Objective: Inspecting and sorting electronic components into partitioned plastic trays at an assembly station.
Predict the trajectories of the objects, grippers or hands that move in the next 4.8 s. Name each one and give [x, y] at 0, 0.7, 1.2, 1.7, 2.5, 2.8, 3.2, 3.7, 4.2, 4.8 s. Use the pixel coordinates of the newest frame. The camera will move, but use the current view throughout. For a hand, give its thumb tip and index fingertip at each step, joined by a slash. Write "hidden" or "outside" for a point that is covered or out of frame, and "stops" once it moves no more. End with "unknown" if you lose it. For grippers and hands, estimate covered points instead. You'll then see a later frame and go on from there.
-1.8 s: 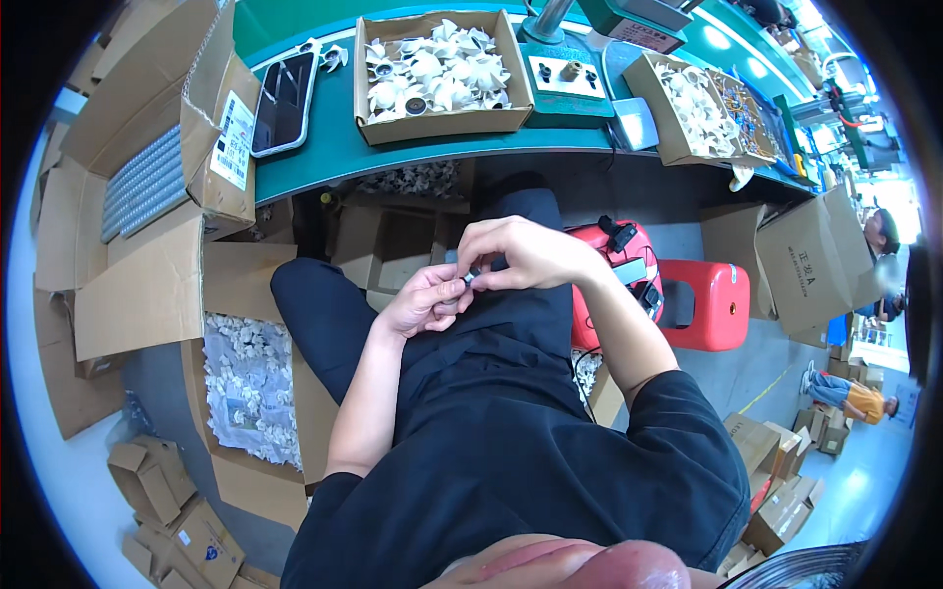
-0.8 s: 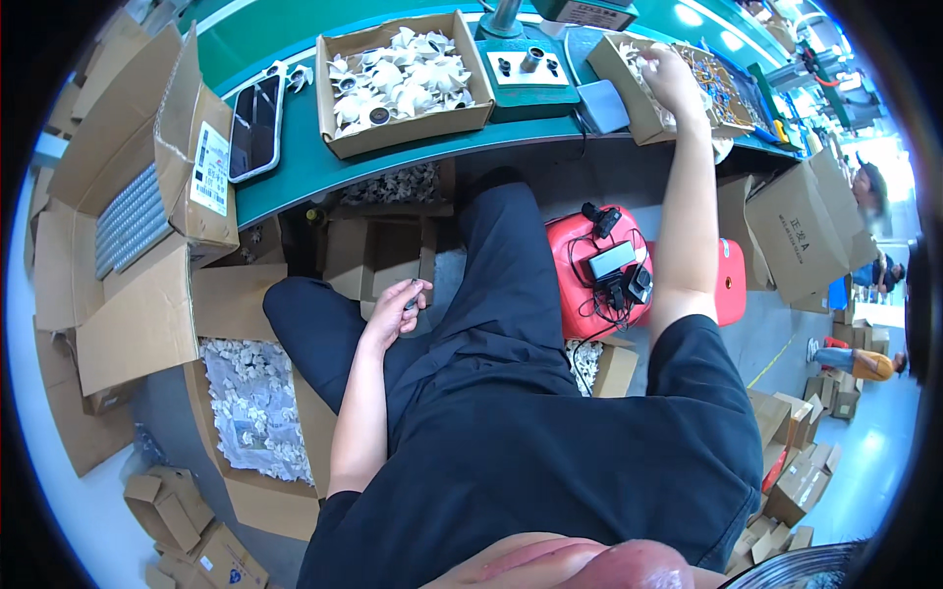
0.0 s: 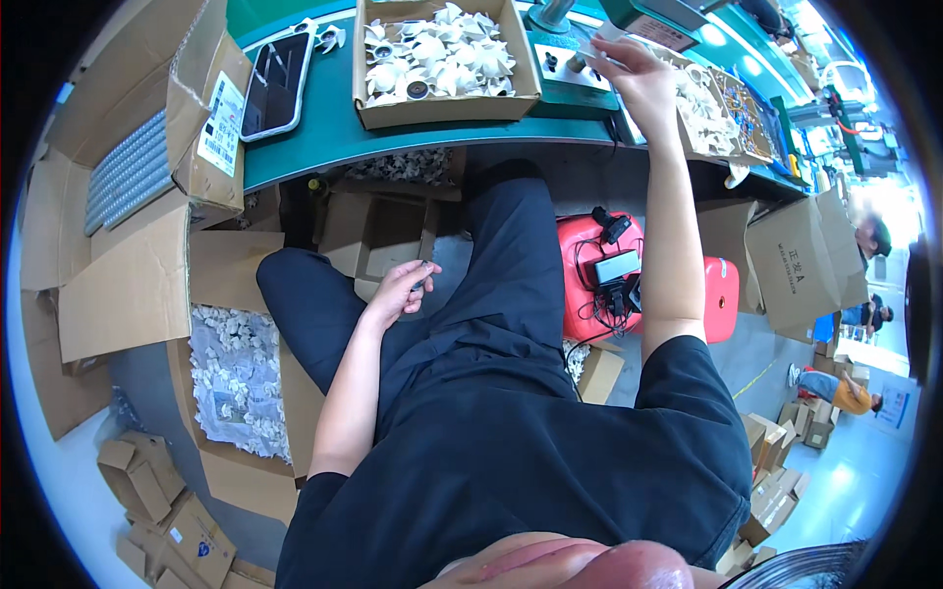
stack of small metal rings: [420, 281] [426, 283] [419, 287] [421, 277] [416, 271] [445, 275] [427, 273] [428, 296] [423, 294] [423, 285]
white plastic fan impeller: [594, 49] [590, 50] [592, 52] [598, 59] [489, 67] hidden hidden hidden hidden hidden
small metal ring: hidden hidden hidden hidden hidden [458, 257] [581, 61] stops
white plastic fan impeller: hidden hidden hidden hidden hidden hidden hidden hidden [692, 85] [590, 54]
left hand: [429, 266]/[438, 271] [439, 264]/[448, 269] [431, 269]/[439, 274] [428, 260]/[438, 265] [415, 260]/[437, 263] [442, 259]/[467, 270] [428, 262]/[454, 267] [436, 280]/[451, 286] [431, 277]/[446, 281] [430, 270]/[445, 273]
right hand: [592, 60]/[593, 44] [589, 59]/[589, 43] [605, 66]/[612, 37] [616, 59]/[612, 41] [494, 95]/[490, 78] [458, 273]/[439, 246] [582, 66]/[595, 58] [636, 54]/[637, 44] [687, 76]/[691, 66] [592, 61]/[596, 44]

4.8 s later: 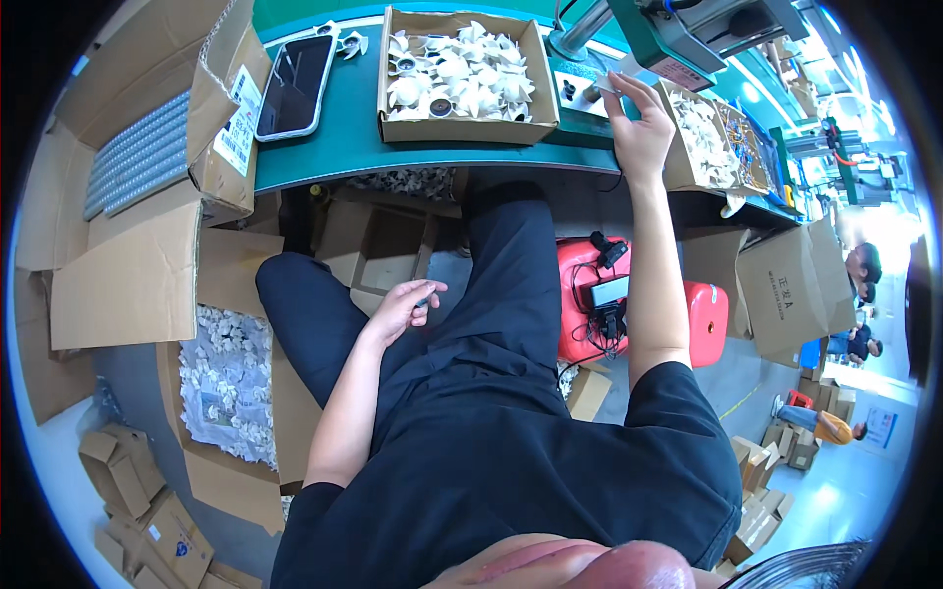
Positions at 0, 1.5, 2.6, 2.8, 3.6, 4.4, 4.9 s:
stack of small metal rings: [423, 300] [418, 296] [445, 280] [442, 297] [428, 299] hidden hidden
white plastic fan impeller: hidden hidden hidden hidden [697, 155] [618, 73] [609, 87]
left hand: [431, 285]/[444, 289] [424, 282]/[436, 281] [442, 278]/[444, 269] [438, 294]/[441, 288] [431, 288]/[432, 284] [435, 287]/[436, 283] [438, 287]/[440, 283]
right hand: [607, 91]/[612, 75] [604, 94]/[622, 80] [605, 86]/[615, 78] [583, 83]/[599, 79] [692, 157]/[699, 162] [614, 87]/[625, 74] [604, 96]/[614, 77]

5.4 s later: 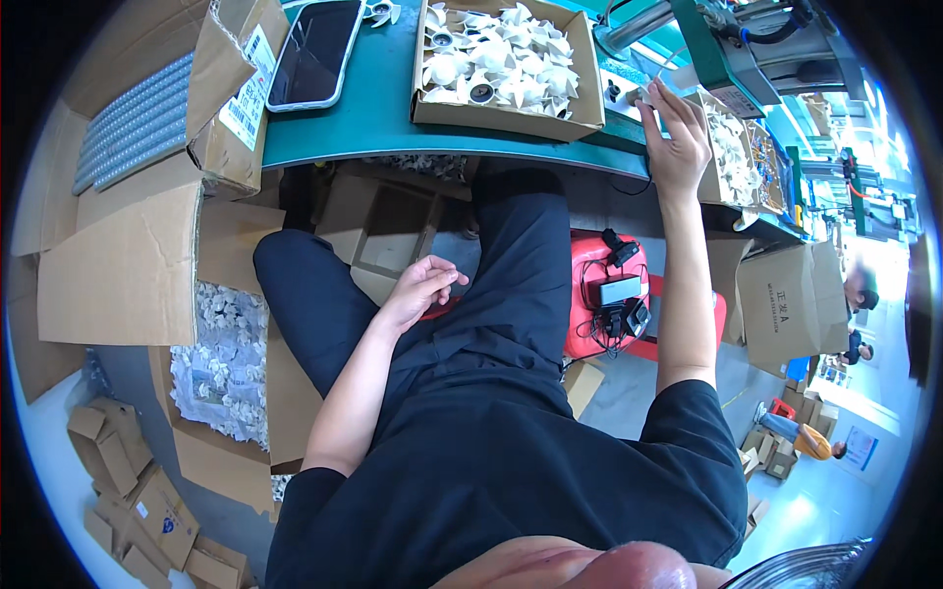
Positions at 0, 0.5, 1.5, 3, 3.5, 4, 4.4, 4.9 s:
stack of small metal rings: hidden hidden [444, 285] [457, 277] [460, 279] [462, 279] [458, 277] [467, 276]
white plastic fan impeller: hidden hidden hidden hidden [716, 151] [678, 89] [654, 85] [652, 93]
right hand: [644, 104]/[649, 86] [700, 97]/[689, 85] [551, 60]/[592, 27] [716, 111]/[716, 104] [713, 163]/[718, 158] [674, 91]/[682, 85] [654, 97]/[657, 78] [652, 100]/[659, 88]

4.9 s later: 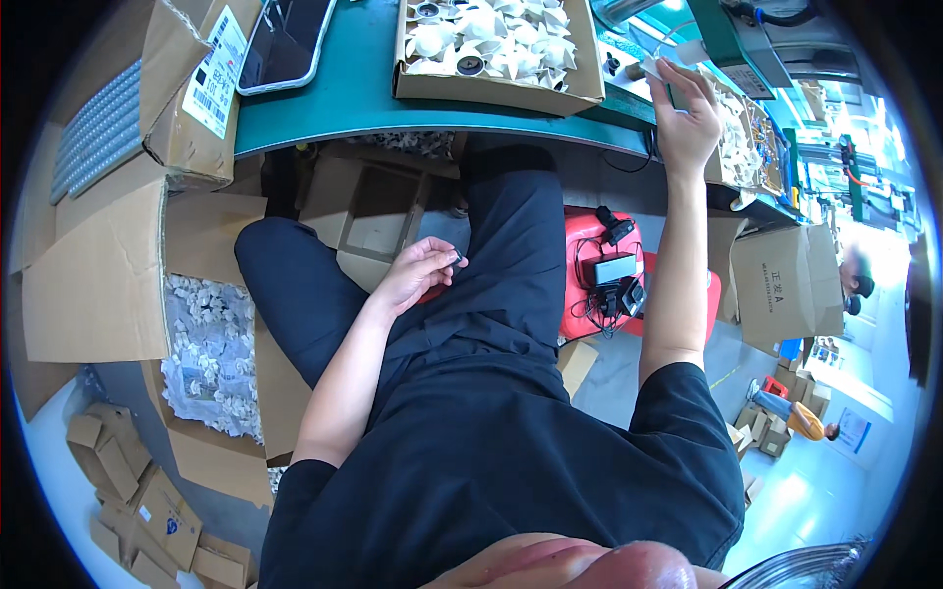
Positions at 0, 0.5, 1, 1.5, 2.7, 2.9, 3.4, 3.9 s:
stack of small metal rings: [457, 258] [464, 258] [450, 260] [463, 258] [451, 255] [448, 250] [446, 247] [476, 262]
left hand: [450, 253]/[453, 250] [457, 251]/[459, 250] [444, 252]/[448, 250] [459, 253]/[459, 251] [447, 249]/[447, 247] [442, 245]/[443, 243] [437, 248]/[437, 238] [466, 254]/[475, 245]
right hand: [652, 75]/[660, 63] [644, 74]/[644, 57] [654, 74]/[660, 60] [654, 76]/[656, 61] [634, 74]/[657, 52] [656, 75]/[679, 64] [524, 178]/[526, 159] [505, 251]/[504, 230]

